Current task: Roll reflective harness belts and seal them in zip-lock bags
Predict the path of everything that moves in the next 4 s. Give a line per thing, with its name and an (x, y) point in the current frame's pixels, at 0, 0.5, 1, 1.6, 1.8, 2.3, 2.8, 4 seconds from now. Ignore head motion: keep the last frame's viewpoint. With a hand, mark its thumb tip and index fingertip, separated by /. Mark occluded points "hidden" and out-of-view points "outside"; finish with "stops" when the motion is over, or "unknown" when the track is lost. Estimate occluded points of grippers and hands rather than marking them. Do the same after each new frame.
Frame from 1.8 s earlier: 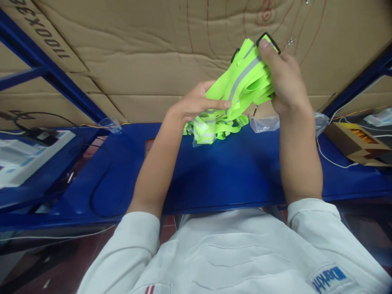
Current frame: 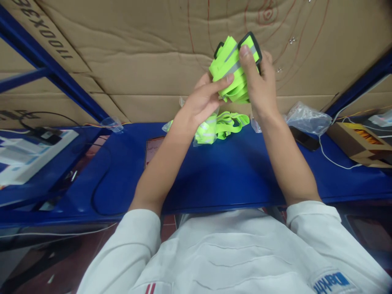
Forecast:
neon yellow reflective harness belt: (233, 70) (227, 66) (229, 66) (229, 74) (225, 75) (224, 80) (226, 82) (237, 118)
clear zip-lock bag: (257, 123) (257, 123) (257, 123) (257, 123) (257, 123) (266, 122) (270, 122) (272, 76)
left hand: (231, 79)/(235, 69) (228, 75)/(229, 61) (231, 72)/(235, 58) (233, 76)/(232, 66) (231, 76)/(230, 66) (231, 80)/(228, 71) (233, 81)/(231, 72) (242, 120)/(243, 104)
right hand: (234, 52)/(231, 58) (223, 72)/(228, 51) (226, 78)/(238, 39) (252, 80)/(245, 64) (265, 89)/(260, 80) unknown

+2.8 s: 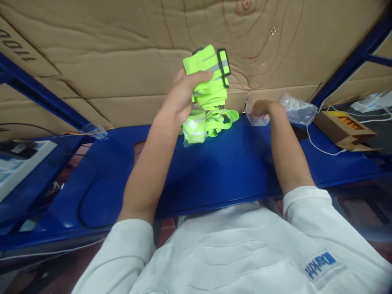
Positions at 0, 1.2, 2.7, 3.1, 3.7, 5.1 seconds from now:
neon yellow reflective harness belt: (208, 78) (224, 114) (222, 113) (222, 114) (228, 143) (223, 140)
clear zip-lock bag: (258, 116) (245, 69) hidden hidden hidden (227, 136)
left hand: (215, 76)/(212, 67) (228, 116)/(229, 99) (230, 116)/(230, 97) (229, 117)/(229, 98) (236, 143)/(231, 130) (226, 142)/(223, 134)
right hand: (245, 116)/(248, 114) (239, 100)/(221, 95) unknown

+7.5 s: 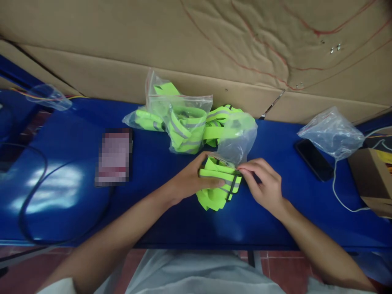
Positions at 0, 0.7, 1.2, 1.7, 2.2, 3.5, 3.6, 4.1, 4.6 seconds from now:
neon yellow reflective harness belt: (217, 182) (216, 186) (215, 172) (213, 170) (219, 173) (224, 168) (225, 168) (223, 166) (223, 164)
clear zip-lock bag: (236, 141) (234, 141) (234, 133) (223, 125) (236, 129) (240, 134) stops
left hand: (228, 183)/(221, 161) (230, 191)/(217, 163) (225, 170)/(210, 152) (223, 166)/(207, 152) (229, 179)/(209, 160) (229, 179)/(219, 161) (229, 180)/(219, 161) (228, 178)/(218, 157) (224, 178)/(214, 149)
right hand: (241, 171)/(237, 170) (239, 183)/(232, 181) (236, 183)/(230, 182) (229, 183)/(229, 172) (243, 178)/(250, 176) (233, 176)/(231, 157) (233, 175)/(231, 157) (231, 176)/(231, 157) (232, 172)/(230, 155)

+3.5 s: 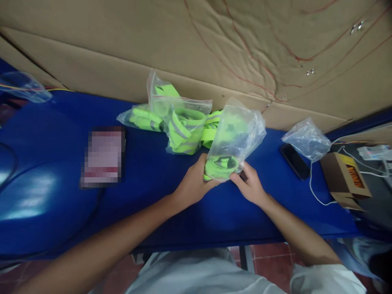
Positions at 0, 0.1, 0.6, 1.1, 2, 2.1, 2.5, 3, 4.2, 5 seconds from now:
neon yellow reflective harness belt: (221, 168) (222, 168) (220, 166) (220, 164) (219, 167) (219, 166) (219, 167) (216, 161) (217, 161) (217, 158)
clear zip-lock bag: (236, 137) (236, 138) (234, 136) (236, 136) (234, 130) (230, 127) (225, 132) (231, 135) (226, 137) (218, 133)
left hand: (225, 179)/(216, 161) (226, 179)/(216, 161) (224, 177)/(215, 158) (221, 178)/(212, 150) (223, 173)/(211, 152) (223, 172)/(212, 155) (221, 170)/(212, 157) (219, 163)/(208, 152) (217, 161)/(209, 159) (213, 159)/(205, 161)
right hand: (229, 176)/(228, 158) (229, 175)/(227, 158) (228, 176)/(227, 157) (229, 171)/(226, 156) (233, 166)/(231, 157) (236, 166)/(241, 152) (243, 162)/(240, 161) (238, 172)/(237, 170) (229, 172)/(233, 163) (210, 175)/(217, 152)

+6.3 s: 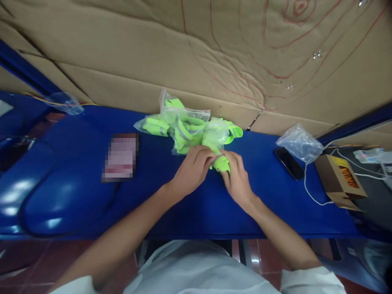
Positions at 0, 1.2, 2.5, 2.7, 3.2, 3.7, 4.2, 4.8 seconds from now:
clear zip-lock bag: (215, 139) (209, 162) (207, 159) (208, 159) (207, 160) (208, 158) stops
left hand: (210, 159)/(214, 156) (217, 181)/(220, 151) (206, 170)/(205, 177) (209, 172)/(207, 179) (213, 175)/(211, 182) (217, 176)/(216, 171) (217, 176)/(211, 173) (208, 174)/(208, 178)
right hand: (223, 167)/(220, 151) (222, 163)/(228, 154) (217, 165)/(226, 157) (218, 163)/(228, 156) (218, 164)/(227, 157) (227, 157)/(230, 156) (226, 157)/(226, 157) (226, 158)/(228, 154)

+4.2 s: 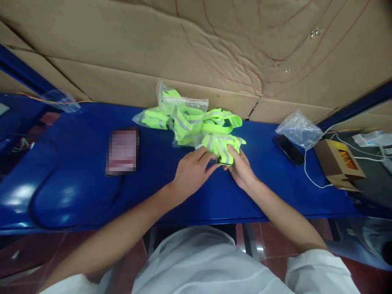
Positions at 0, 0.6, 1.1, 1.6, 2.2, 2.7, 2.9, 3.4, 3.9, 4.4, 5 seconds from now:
neon yellow reflective harness belt: (224, 149) (224, 148) (224, 149) (224, 154) (216, 159) (211, 164) (201, 167) (202, 166) (191, 163) (207, 164) (199, 149)
clear zip-lock bag: (209, 146) (209, 144) (210, 148) (210, 156) (210, 161) (206, 164) (191, 164) (198, 166) (188, 160) (208, 163) (197, 147)
left hand: (219, 164)/(213, 161) (209, 163)/(210, 166) (218, 166)/(216, 174) (217, 165)/(221, 137) (221, 168)/(217, 145) (221, 168)/(217, 154) (222, 168)/(227, 159) (203, 181)/(206, 156) (215, 170)/(216, 161) (217, 174)/(220, 149) (203, 148)/(205, 132)
right hand: (227, 145)/(226, 146) (227, 146)/(229, 143) (223, 150)/(235, 144) (221, 160)/(234, 140) (221, 164)/(221, 150) (218, 175)/(216, 163) (212, 179)/(214, 177) (216, 168)/(218, 162) (215, 177)/(208, 174) (220, 176)/(207, 172) (215, 162)/(214, 160)

